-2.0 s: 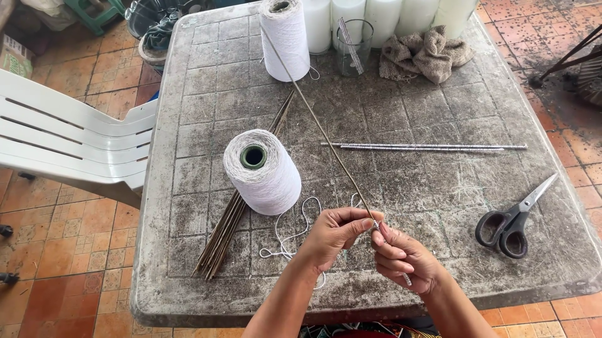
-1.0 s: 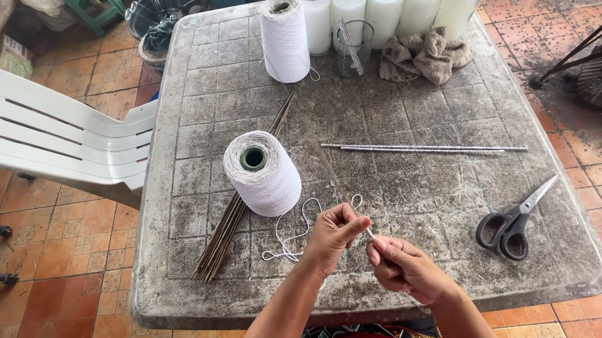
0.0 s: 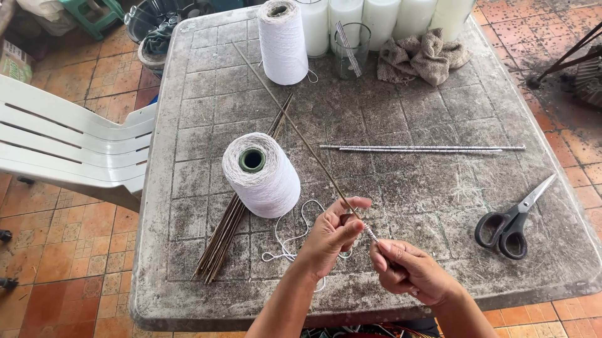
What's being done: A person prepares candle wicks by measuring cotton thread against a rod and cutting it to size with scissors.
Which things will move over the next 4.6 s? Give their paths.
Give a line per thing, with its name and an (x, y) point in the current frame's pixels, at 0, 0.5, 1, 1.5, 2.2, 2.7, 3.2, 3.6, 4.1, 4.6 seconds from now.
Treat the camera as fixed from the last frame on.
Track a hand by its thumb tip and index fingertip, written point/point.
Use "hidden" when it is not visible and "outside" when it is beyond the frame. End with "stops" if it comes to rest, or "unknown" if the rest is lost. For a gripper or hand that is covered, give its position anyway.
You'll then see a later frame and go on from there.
thin wooden stick partly wrapped in thread: (323, 166) (324, 168) (324, 169) (322, 173) (326, 163) (339, 169) (339, 169) (334, 171) (336, 164) (355, 158)
left hand: (359, 225)/(367, 206) (362, 224)/(375, 207) (361, 219)/(372, 217) (359, 217)/(365, 221) (367, 224)/(354, 229) (367, 230)/(373, 224) (367, 226)/(371, 219) (365, 225)/(368, 219) (368, 230)/(368, 227) (367, 228)/(365, 224)
right hand: (381, 245)/(384, 268) (382, 244)/(387, 270) (383, 246)/(390, 273) (384, 246)/(392, 276) (368, 245)/(364, 244) (379, 233)/(372, 245) (380, 230)/(370, 248) (372, 229)/(375, 236) (366, 241)/(369, 233) (364, 242)/(364, 235)

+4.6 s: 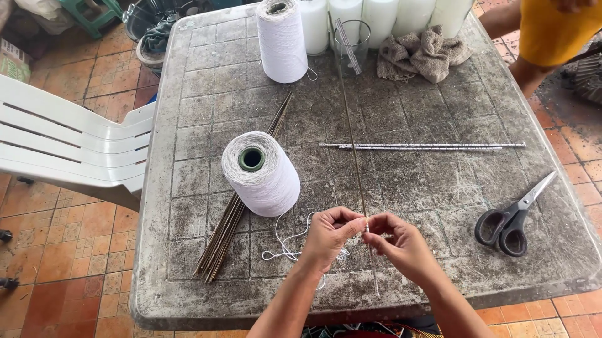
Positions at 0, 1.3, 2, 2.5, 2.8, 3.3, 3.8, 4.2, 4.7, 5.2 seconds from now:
thin wooden stick partly wrapped in thread: (355, 155) (354, 180) (364, 157) (535, 159) (457, 205) (332, 196) (303, 188) (305, 183) (322, 178) (326, 175)
white cotton thread strand: (297, 236) (297, 235) (298, 234) (313, 223) (308, 237) (290, 244) stops
left hand: (367, 225)/(365, 221) (364, 221)/(364, 217) (370, 217)/(372, 212) (230, 230)/(237, 239) (275, 231)/(278, 218) (359, 235)/(363, 223) (373, 237)/(376, 201) (361, 228)/(365, 217) (356, 224)/(357, 218) (355, 220)/(365, 213)
right hand: (364, 239)/(364, 232) (373, 226)/(374, 234) (377, 218)/(376, 220) (524, 172)/(524, 183) (429, 214)/(431, 215) (368, 238)/(369, 238) (365, 239)/(364, 237) (364, 236)/(366, 234) (365, 229)/(363, 232) (365, 226)/(355, 237)

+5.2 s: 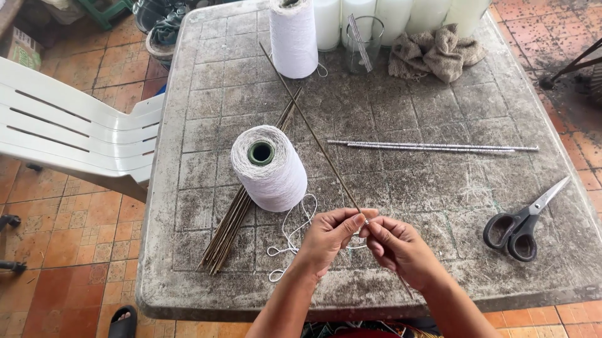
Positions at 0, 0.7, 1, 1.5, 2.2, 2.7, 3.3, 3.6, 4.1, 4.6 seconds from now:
thin wooden stick partly wrapped in thread: (336, 173) (348, 187) (340, 183) (339, 174) (355, 199) (359, 205) (340, 184) (336, 182) (337, 186) (338, 190)
right hand: (374, 226)/(362, 237) (375, 227)/(369, 220) (375, 229)/(368, 210) (381, 231)/(382, 219) (368, 237)/(371, 231) (369, 232)/(370, 236) (380, 233)/(380, 253) (387, 238)/(389, 259) (388, 239)/(395, 263) (391, 242)/(395, 266)

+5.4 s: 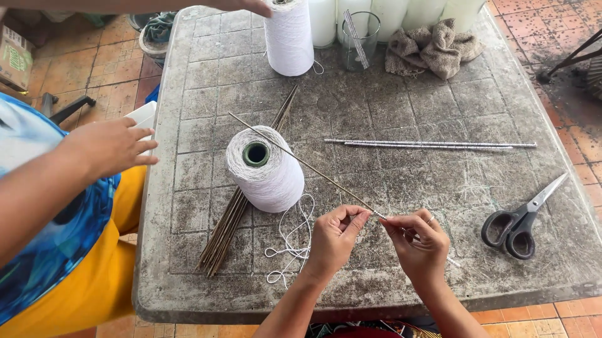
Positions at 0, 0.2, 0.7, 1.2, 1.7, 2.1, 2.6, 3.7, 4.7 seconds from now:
thin wooden stick partly wrapped in thread: (344, 190) (343, 192) (346, 192) (380, 226) (353, 188) (358, 193) (353, 190) stops
right hand: (382, 225)/(387, 221) (383, 227)/(383, 211) (387, 226)/(380, 221) (384, 232)/(377, 244) (380, 226)/(379, 235) (383, 225)/(374, 238) (378, 222)/(367, 232) (375, 229)/(366, 228) (370, 230)/(374, 227)

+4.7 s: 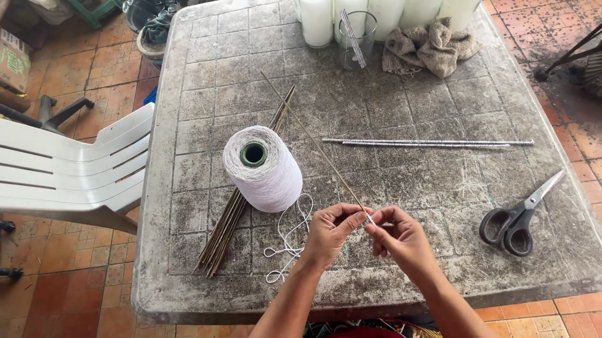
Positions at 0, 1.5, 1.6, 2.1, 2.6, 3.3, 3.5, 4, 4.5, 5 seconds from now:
thin wooden stick partly wrapped in thread: (351, 191) (353, 197) (352, 195) (356, 196) (356, 196) (356, 204) (356, 206) (364, 206) (361, 206) (366, 210)
left hand: (365, 217)/(370, 211) (370, 219)/(380, 206) (370, 222)/(374, 215) (369, 220)/(371, 211) (366, 217)/(369, 214) (365, 217)/(370, 213) (370, 223)/(367, 219) (361, 218)/(364, 218) (353, 214)/(372, 199) (368, 222)/(373, 214)
right hand: (368, 230)/(373, 226) (380, 228)/(376, 211) (379, 230)/(380, 217) (375, 224)/(373, 230) (373, 226)/(367, 240) (380, 225)/(378, 244) (376, 230)/(373, 248) (375, 230)/(372, 204) (383, 234)/(376, 212) (382, 230)/(376, 247)

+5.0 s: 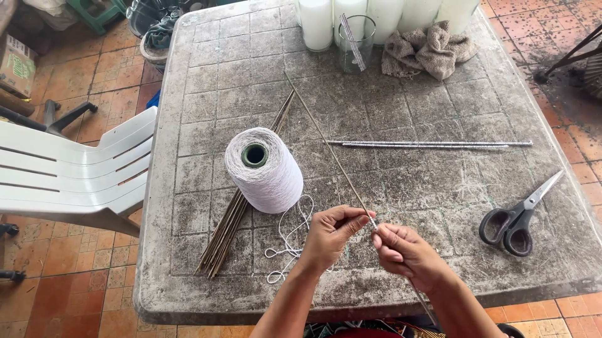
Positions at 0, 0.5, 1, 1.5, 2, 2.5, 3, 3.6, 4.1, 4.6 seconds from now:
thin wooden stick partly wrapped in thread: (365, 210) (363, 210) (359, 207) (354, 211) (352, 213) (359, 210) stops
left hand: (367, 222)/(372, 213) (368, 224)/(375, 216) (366, 219)/(371, 215) (364, 220)/(361, 224) (363, 223)/(348, 223) (356, 218)/(359, 212) (363, 220)/(365, 214) (363, 222)/(367, 213) (360, 221)/(364, 213) (353, 220)/(366, 197)
right hand: (381, 230)/(376, 246) (377, 227)/(373, 241) (374, 223)/(366, 239) (373, 231)/(369, 250) (373, 235)/(372, 257) (373, 235)/(366, 224) (367, 232)/(369, 233) (373, 229)/(363, 240) (372, 228)/(374, 204) (374, 226)/(372, 212)

